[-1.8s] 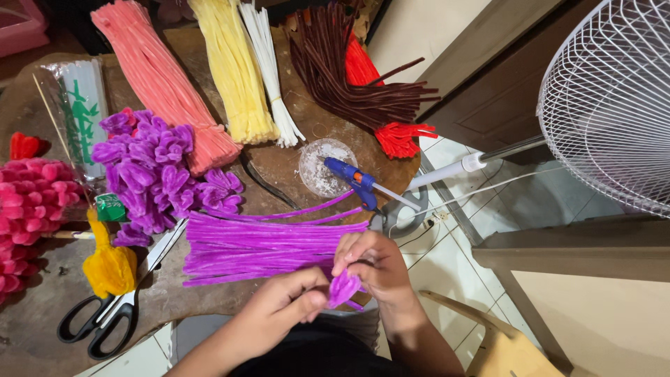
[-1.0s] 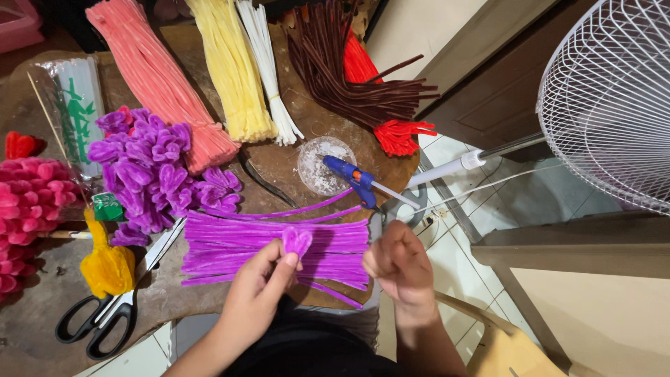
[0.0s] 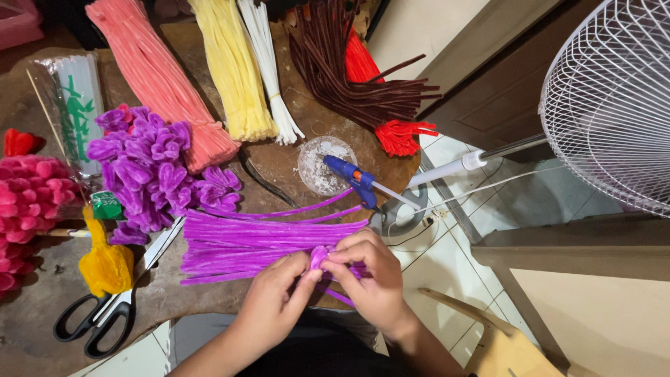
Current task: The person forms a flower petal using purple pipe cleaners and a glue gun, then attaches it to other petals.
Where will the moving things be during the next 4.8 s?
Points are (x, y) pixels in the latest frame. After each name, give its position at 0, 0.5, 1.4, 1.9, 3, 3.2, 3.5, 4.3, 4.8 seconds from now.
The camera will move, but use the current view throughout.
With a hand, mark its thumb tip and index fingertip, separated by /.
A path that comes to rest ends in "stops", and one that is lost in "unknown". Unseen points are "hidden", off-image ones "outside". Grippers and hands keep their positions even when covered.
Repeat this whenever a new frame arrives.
purple pipe cleaner petal: (320, 258) (340, 275) (330, 263) (335, 271) (329, 264) (332, 268) (335, 276) (335, 277) (314, 255)
left hand: (319, 274)/(305, 285) (332, 289)/(324, 297) (330, 279)/(317, 293) (328, 285)/(317, 299) (326, 279)/(323, 289) (326, 282)/(320, 293) (330, 288)/(316, 299) (327, 287)/(314, 298) (311, 268)/(309, 279)
right hand: (325, 262)/(336, 257) (363, 236)/(364, 236) (329, 264)/(332, 267) (351, 275)/(349, 250) (334, 265)/(345, 262) (355, 272)/(349, 266) (344, 272)/(343, 268) (347, 267)/(335, 267) (327, 246)/(324, 252)

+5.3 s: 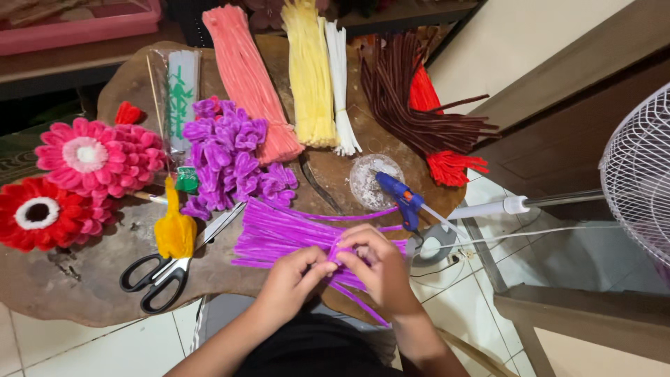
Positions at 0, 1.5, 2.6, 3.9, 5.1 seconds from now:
purple pipe cleaner petal: (337, 254) (324, 236) hidden hidden hidden
left hand: (335, 266)/(322, 277) (320, 251)/(315, 248) (303, 245)/(296, 219) (340, 262)/(331, 267) (352, 287)/(355, 277)
right hand: (337, 255)/(337, 249) (326, 252)/(337, 226) (328, 217)/(309, 220) (357, 268)/(341, 265) (353, 283)/(376, 269)

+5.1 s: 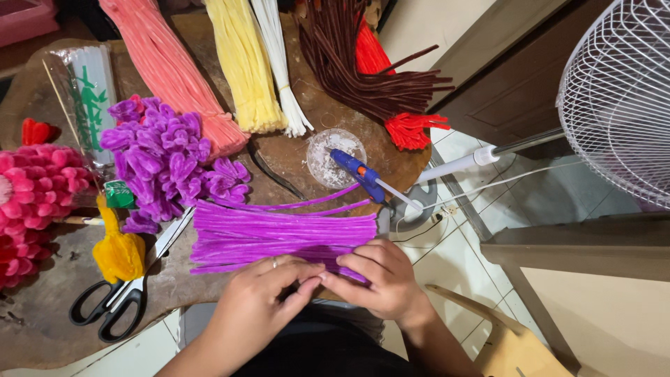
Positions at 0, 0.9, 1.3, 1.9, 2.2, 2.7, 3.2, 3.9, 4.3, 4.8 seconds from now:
single purple pipe cleaner: hidden hidden hidden hidden hidden hidden hidden (307, 229) (336, 231) (339, 227)
left hand: (318, 284)/(321, 273) (317, 292)/(323, 281) (323, 302)/(323, 300) (294, 266)/(286, 267) (296, 262)/(298, 241) (295, 267)/(286, 261) (278, 264)/(284, 239) (246, 223)/(247, 211) (323, 267)/(331, 264) (327, 271)/(342, 274)
right hand: (322, 278)/(342, 261) (325, 286)/(326, 280) (339, 309)/(320, 302) (324, 252)/(326, 241) (317, 255)/(317, 252) (311, 268)/(314, 251) (335, 245)/(335, 249) (386, 260)/(377, 263) (338, 258)/(322, 253) (343, 232)/(335, 232)

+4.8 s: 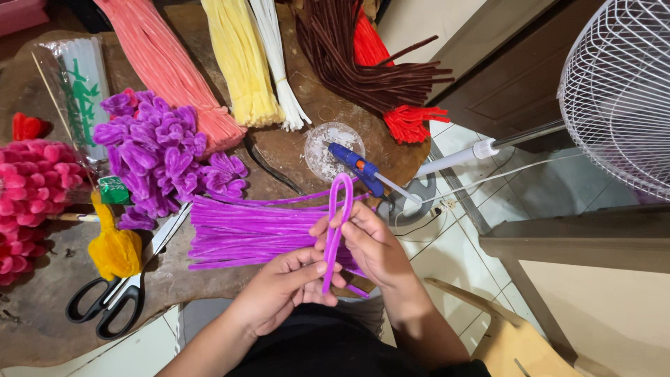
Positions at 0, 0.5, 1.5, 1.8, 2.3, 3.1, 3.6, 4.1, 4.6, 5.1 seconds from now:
single purple pipe cleaner: (337, 222) (337, 216) (320, 268) (320, 276) (313, 272) (309, 309) (301, 308) (297, 277) (294, 267) (302, 264)
left hand: (326, 266)/(340, 268) (320, 264)/(334, 266) (297, 259)/(294, 255) (307, 254)/(310, 239) (307, 254)/(312, 249) (323, 278)/(332, 285) (321, 270)/(326, 282) (310, 246)/(316, 257) (302, 244)/(303, 262) (304, 251)/(310, 266)
right hand: (341, 226)/(333, 226) (346, 212)/(336, 213) (306, 279)/(299, 263) (310, 262)/(300, 260) (325, 246)/(318, 237) (323, 271)/(323, 264) (322, 261)/(319, 258) (322, 238)/(325, 232) (347, 223)/(353, 231) (364, 181)/(370, 170)

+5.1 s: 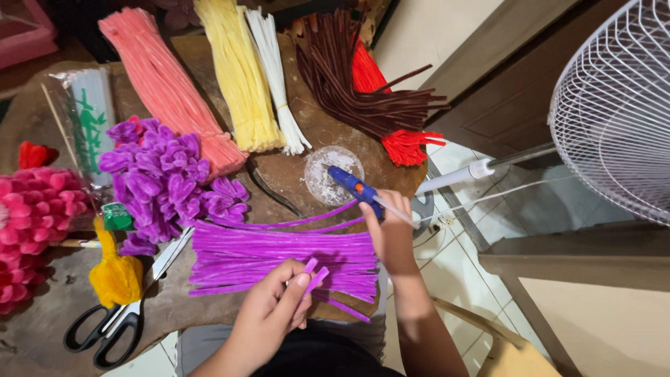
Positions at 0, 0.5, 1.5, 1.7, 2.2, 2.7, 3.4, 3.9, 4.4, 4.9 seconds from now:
single purple pipe cleaner: (305, 290) (300, 283) (323, 287) (323, 288) (323, 287) stops
blue hot glue gun: (356, 188) (402, 187) (410, 265) (411, 265) (409, 265) (410, 262) (417, 258) (364, 182) (355, 192) (353, 195)
left hand: (306, 278)/(312, 292) (304, 270)/(305, 287) (322, 280)/(330, 290) (322, 281)/(329, 291) (323, 281)/(327, 293) (321, 279)/(326, 292) stops
right hand: (364, 204)/(370, 193) (403, 198)/(395, 179) (415, 282)/(410, 249) (415, 282)/(412, 248) (410, 281)/(409, 251) (410, 278)/(411, 247) (419, 279)/(416, 250) (361, 196)/(364, 185) (372, 220)/(382, 213) (339, 274)/(341, 273)

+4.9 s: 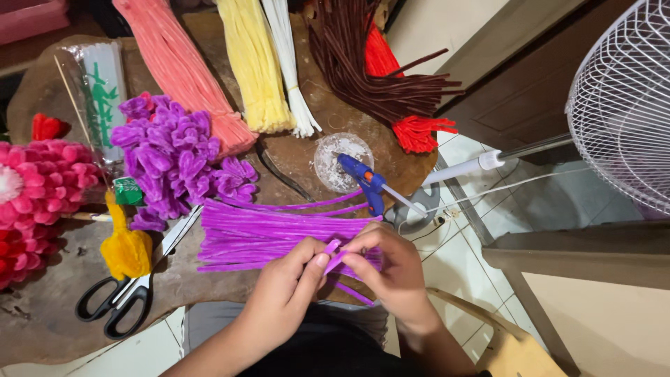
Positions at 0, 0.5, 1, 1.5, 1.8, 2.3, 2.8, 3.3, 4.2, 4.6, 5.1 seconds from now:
single purple pipe cleaner: (329, 262) (332, 259) (333, 259) (333, 259) (333, 259) (332, 262) (333, 262) (336, 262) (320, 281) (286, 243) (303, 227)
left hand: (324, 260)/(329, 272) (326, 264)/(327, 267) (330, 268)/(332, 269) (334, 269)/(333, 267) (335, 269)/(333, 268) (336, 270)/(335, 267) (333, 269)/(331, 272) (334, 271)/(326, 277) (266, 213)/(298, 217) (337, 255)/(335, 237) (329, 258)/(332, 252)
right hand: (346, 254)/(348, 253) (340, 253)/(347, 255) (339, 253)/(348, 254) (341, 253)/(345, 244) (342, 253)/(345, 244) (344, 250)/(345, 246) (344, 252)/(345, 249) (352, 253)/(346, 244) (393, 242)/(386, 241) (354, 245)/(351, 244) (332, 265)/(334, 260)

